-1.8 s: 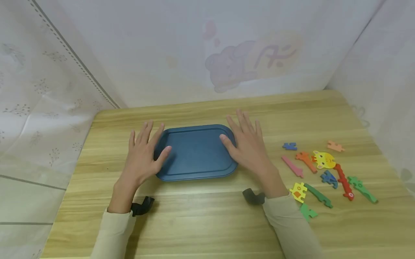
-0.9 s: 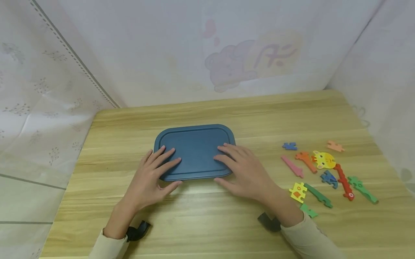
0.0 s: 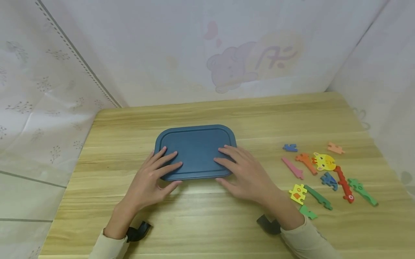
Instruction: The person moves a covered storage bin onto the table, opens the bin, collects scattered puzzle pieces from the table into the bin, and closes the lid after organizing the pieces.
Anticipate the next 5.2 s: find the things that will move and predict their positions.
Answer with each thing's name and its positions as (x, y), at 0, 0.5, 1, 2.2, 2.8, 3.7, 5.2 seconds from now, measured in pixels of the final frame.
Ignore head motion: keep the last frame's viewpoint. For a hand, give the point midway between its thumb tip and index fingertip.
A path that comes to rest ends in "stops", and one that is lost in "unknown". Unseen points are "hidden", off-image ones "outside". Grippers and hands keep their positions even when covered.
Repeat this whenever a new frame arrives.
dark blue bin lid: (195, 152) (196, 151) (196, 150) (198, 149) (196, 146) (175, 150) (145, 162)
left hand: (189, 175) (189, 176) (191, 176) (190, 175) (160, 142) (144, 146) (116, 160)
right hand: (223, 170) (223, 171) (224, 170) (242, 140) (243, 139) (243, 144) (243, 146)

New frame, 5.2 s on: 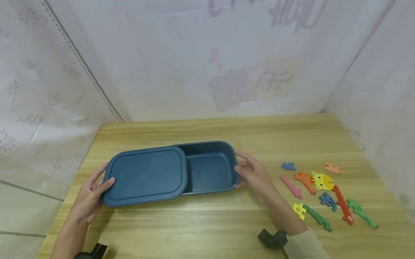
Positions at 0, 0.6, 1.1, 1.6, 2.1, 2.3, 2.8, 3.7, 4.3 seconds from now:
dark blue bin lid: (145, 175) (130, 177) (123, 177) (121, 180) (124, 182) stops
left hand: (116, 172) (103, 176) (99, 178) (95, 178) (100, 178) (104, 180) (153, 166) (164, 164) (166, 165)

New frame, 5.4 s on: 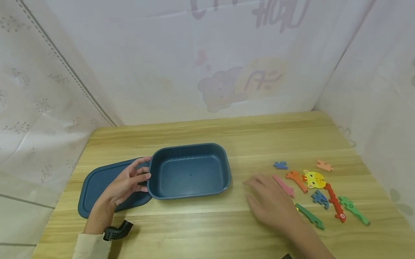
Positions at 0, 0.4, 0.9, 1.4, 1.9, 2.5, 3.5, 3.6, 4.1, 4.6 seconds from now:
yellow puzzle piece with orange spots: (290, 213) (290, 213) (290, 213) (290, 213) (288, 218) (289, 216) (287, 212) (285, 211) (281, 207) (275, 197)
right hand: (252, 191) (266, 198) (276, 207) (282, 216) (285, 217) (292, 217) (290, 215) (288, 214) (284, 209) (279, 200)

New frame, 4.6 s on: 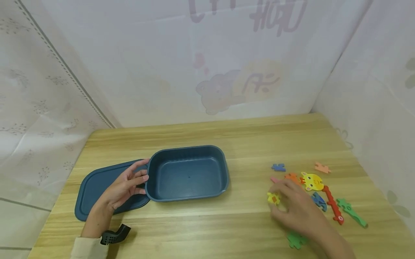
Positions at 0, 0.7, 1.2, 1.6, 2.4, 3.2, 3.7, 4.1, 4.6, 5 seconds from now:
yellow puzzle piece with orange spots: (274, 199) (264, 187) (258, 184) (253, 179) (243, 172) (234, 164) (223, 159) (214, 160) (207, 161) (205, 166)
right hand: (277, 202) (269, 190) (263, 187) (259, 182) (250, 171) (241, 162) (229, 158) (220, 159) (211, 164) (207, 168)

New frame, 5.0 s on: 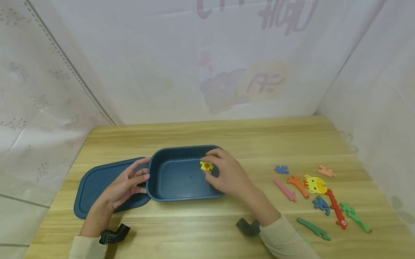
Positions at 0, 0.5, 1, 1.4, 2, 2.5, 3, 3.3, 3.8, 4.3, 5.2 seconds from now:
long pink puzzle piece: (285, 190) (285, 190) (285, 190) (285, 190) (285, 190) (285, 190) (285, 190) (285, 190) (285, 190) (281, 191) (277, 186)
right hand: (210, 168) (211, 171) (221, 170) (231, 171) (246, 175) (255, 179) (273, 181) (280, 185) (284, 189) (285, 187) (281, 180)

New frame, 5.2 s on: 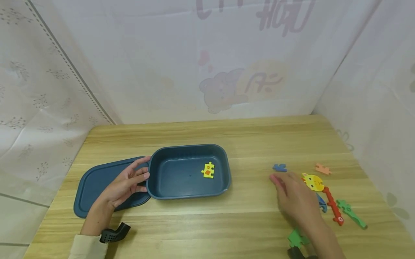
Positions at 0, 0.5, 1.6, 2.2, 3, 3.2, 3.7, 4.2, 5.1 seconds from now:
long pink puzzle piece: (276, 181) (273, 175) (263, 169) (257, 167) (253, 167) (251, 165) (245, 164) (237, 163) (229, 158)
right hand: (280, 178) (277, 173) (270, 168) (266, 166) (262, 163) (260, 162) (255, 160) (249, 158) (241, 155)

